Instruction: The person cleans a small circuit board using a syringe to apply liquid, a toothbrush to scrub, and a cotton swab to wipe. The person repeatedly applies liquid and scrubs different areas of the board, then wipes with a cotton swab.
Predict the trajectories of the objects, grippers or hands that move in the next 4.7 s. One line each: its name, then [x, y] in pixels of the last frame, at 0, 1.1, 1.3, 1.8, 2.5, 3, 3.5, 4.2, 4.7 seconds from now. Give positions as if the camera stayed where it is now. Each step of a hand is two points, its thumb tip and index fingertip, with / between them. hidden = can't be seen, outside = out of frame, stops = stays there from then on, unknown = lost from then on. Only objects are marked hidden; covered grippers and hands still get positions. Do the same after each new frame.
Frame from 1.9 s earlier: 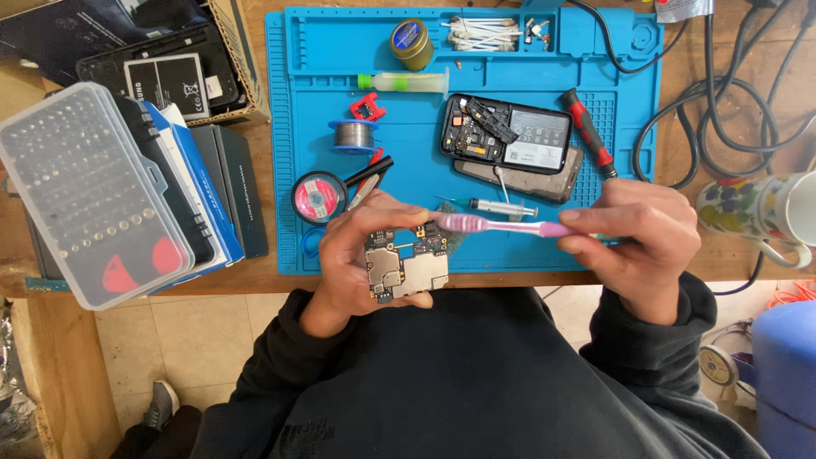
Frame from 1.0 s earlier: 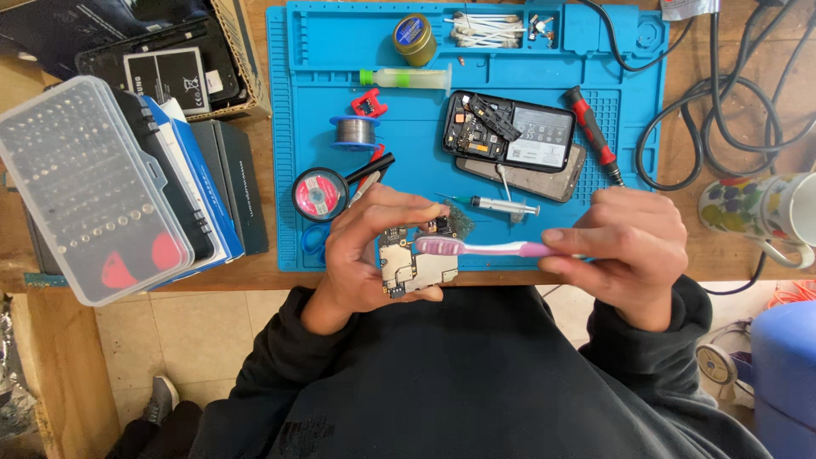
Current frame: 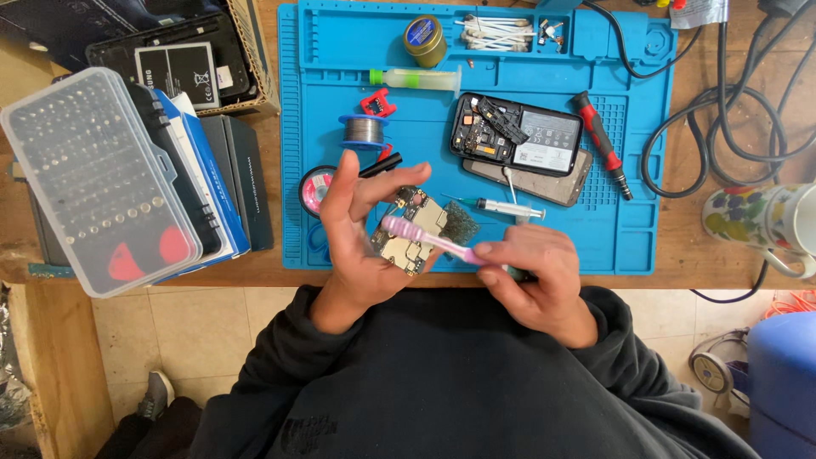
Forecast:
small circuit board: [408, 231] [396, 230] [394, 231] [419, 240] [442, 242] [440, 250] [434, 241] [438, 233] [406, 213]
pink and white toothbrush: [453, 249] [426, 277] [433, 279] [473, 196] [497, 178] [476, 196] [486, 184] [491, 177] [505, 171]
left hand: [455, 246]/[347, 152] [446, 229]/[305, 163] [442, 234]/[309, 167] [461, 252]/[420, 197] [452, 296]/[413, 185] [426, 305]/[411, 184] [412, 299]/[426, 173] [416, 272]/[418, 173] [390, 258]/[374, 149]
right hand: [481, 267]/[473, 249] [463, 289]/[452, 271] [477, 286]/[467, 267] [460, 242]/[451, 222] [476, 211]/[470, 223] [468, 243]/[459, 231] [453, 231]/[450, 198] [462, 225]/[456, 191] [524, 214]/[482, 182]

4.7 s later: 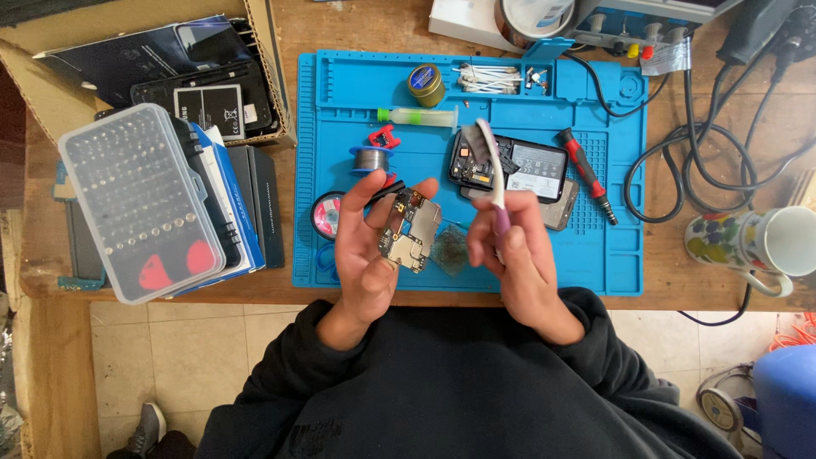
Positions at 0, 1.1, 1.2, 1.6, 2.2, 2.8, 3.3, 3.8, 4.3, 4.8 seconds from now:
small circuit board: [411, 229] [417, 247] [416, 250] [415, 245] [414, 254] [420, 258] [423, 259] [417, 251] [421, 256] [460, 284]
pink and white toothbrush: [498, 194] [452, 271] [460, 246] [446, 288] [458, 277] [473, 245] [474, 271] [477, 273] [525, 207] [518, 261]
left hand: [395, 269]/[382, 173] [409, 294]/[404, 198] [408, 303]/[404, 202] [398, 304]/[399, 201] [396, 310]/[391, 208] [410, 311]/[368, 178] [408, 315]/[362, 181] [400, 306]/[359, 176] [395, 309]/[369, 174] [445, 312]/[442, 184]
right hand: [516, 231]/[478, 204] [476, 280]/[457, 262] [482, 264]/[465, 241] [476, 293]/[452, 277] [484, 281]/[463, 266] [497, 260]/[483, 238] [497, 279]/[480, 264] [504, 282]/[483, 265] [543, 225]/[535, 207] [479, 261]/[476, 245]

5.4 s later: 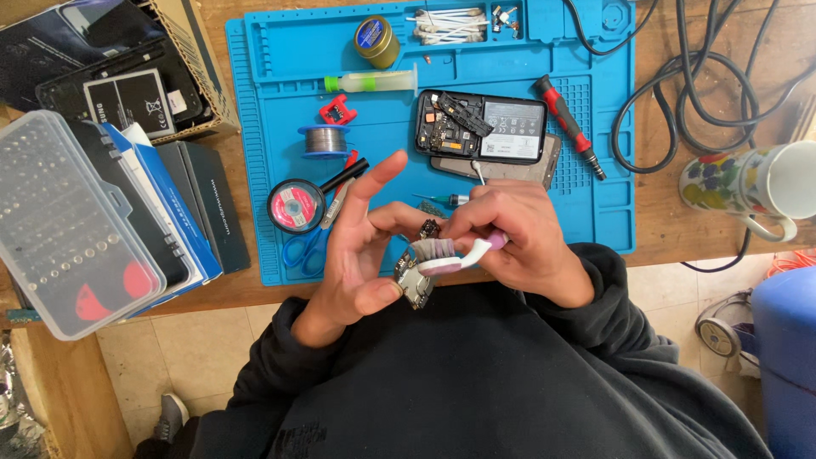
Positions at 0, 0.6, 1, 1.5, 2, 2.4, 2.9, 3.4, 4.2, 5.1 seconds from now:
small circuit board: [418, 265] [391, 276] [386, 273] [361, 253] [277, 248] [303, 258] [319, 260] [331, 241] [387, 223] [366, 231]
pink and white toothbrush: [479, 249] [523, 179] [526, 189] [556, 164] [422, 224] [412, 224] [467, 181] [452, 166] [462, 151] [459, 193]
tiny black camera module: hidden [457, 207] [449, 222] hidden hidden hidden hidden hidden hidden hidden
left hand: [397, 301]/[395, 155] [349, 309]/[393, 166] [338, 306]/[382, 165] [311, 286]/[342, 158] [230, 286]/[242, 177] [259, 311]/[255, 184] [289, 315]/[265, 192] [309, 300]/[292, 185] [393, 288]/[366, 159] [382, 287]/[351, 171]
right hand: [446, 238]/[443, 234] [452, 214]/[470, 206] [448, 226]/[459, 221] [464, 217]/[510, 219] [425, 225]/[424, 213] [422, 224]/[438, 227] [477, 194]/[482, 188] [456, 180]/[466, 173] [412, 216]/[444, 200] [478, 208]/[465, 176]

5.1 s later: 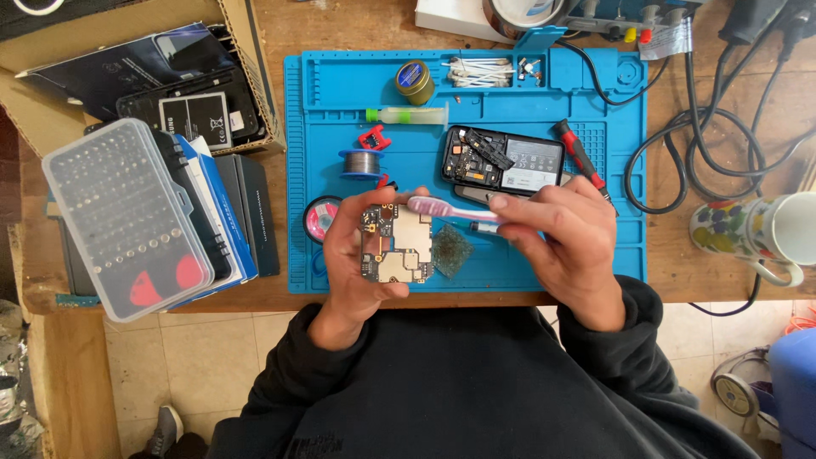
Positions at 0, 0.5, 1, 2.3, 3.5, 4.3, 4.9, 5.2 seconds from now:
small circuit board: [396, 244] [419, 268] [425, 269] [393, 256] [409, 228] [419, 239] [412, 246] [413, 245]
pink and white toothbrush: [485, 215] [468, 257] [472, 250] [516, 250] [473, 253] stops
white cotton swab: [497, 205] [497, 205] [497, 205] [497, 205] [482, 214] [494, 233] [436, 258] [430, 274]
left hand: [408, 296]/[387, 190] [435, 323]/[414, 222] [438, 323]/[424, 218] [408, 314]/[388, 203] [420, 269]/[399, 183] [431, 283]/[408, 193] [426, 293]/[401, 202] [424, 294]/[402, 202]
right hand: [502, 230]/[491, 201] [493, 264]/[475, 240] [494, 262]/[477, 233] [529, 262]/[516, 237] [493, 218]/[519, 221] [500, 248]/[511, 155] [454, 268]/[452, 252] [454, 277]/[445, 260]

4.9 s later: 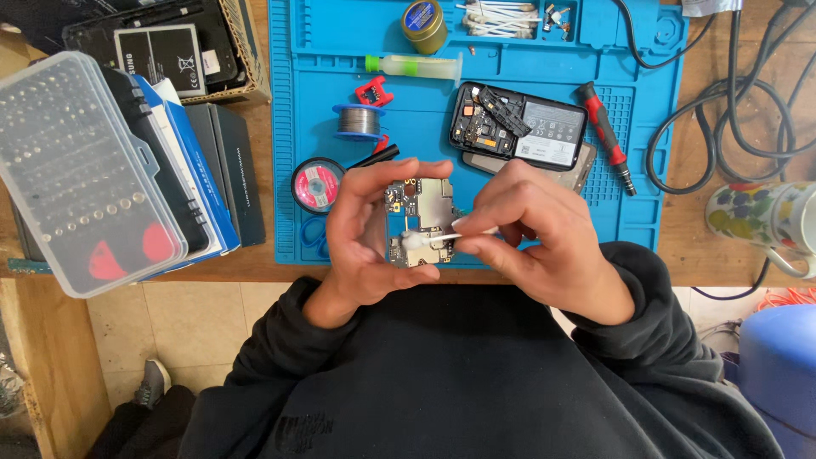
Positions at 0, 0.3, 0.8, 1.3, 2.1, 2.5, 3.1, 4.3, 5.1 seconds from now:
small circuit board: [420, 222] [420, 222] [422, 226] [424, 223] [433, 234] [435, 234] [453, 273] [454, 274] [455, 266]
white cotton swab: [446, 237] [439, 256] [441, 249] [445, 231] [447, 254] [447, 246] [468, 240] [459, 257] [460, 251]
left hand: [432, 276]/[408, 170] [431, 277]/[410, 171] [436, 281]/[411, 173] [432, 278]/[415, 169] [437, 294]/[428, 176] [439, 292]/[431, 176] [424, 307]/[491, 211] [422, 303]/[488, 211] [429, 302]/[483, 203]
right hand: [466, 249]/[464, 230] [466, 260]/[455, 239] [461, 252]/[462, 241] [468, 230]/[467, 222] [478, 258]/[463, 251] [481, 256]/[466, 233] [501, 220]/[490, 221] [491, 255]/[480, 238] [484, 247]/[480, 240]

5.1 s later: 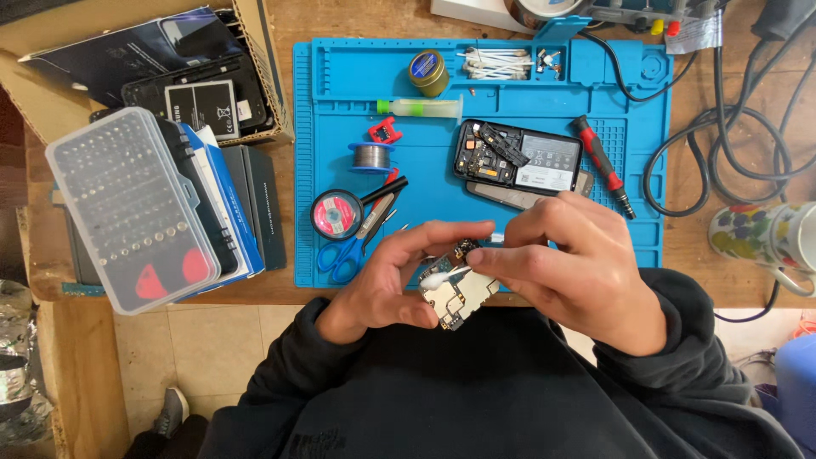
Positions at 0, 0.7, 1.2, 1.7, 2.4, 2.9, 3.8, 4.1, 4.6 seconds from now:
small circuit board: [456, 284] [456, 277] [461, 264] [454, 262] [454, 258] [456, 261] [458, 260] [453, 259] [444, 252]
white cotton swab: [460, 270] [477, 272] [475, 256] [521, 246] [482, 241] [472, 243] [487, 245] [491, 235] [477, 247]
left hand: [432, 315]/[483, 227] [442, 321]/[471, 219] [460, 316]/[466, 220] [454, 314]/[452, 218] [456, 307]/[450, 217] [458, 310]/[455, 220] [461, 317]/[465, 210] [457, 317]/[463, 207] [446, 315]/[446, 198]
right hand: [483, 266]/[479, 260] [499, 272]/[493, 264] [494, 263]/[493, 248] [537, 247]/[541, 230] [497, 243]/[502, 236] [490, 249]/[491, 237] [497, 236]/[497, 243] [503, 231]/[502, 236] [491, 243]/[494, 246]

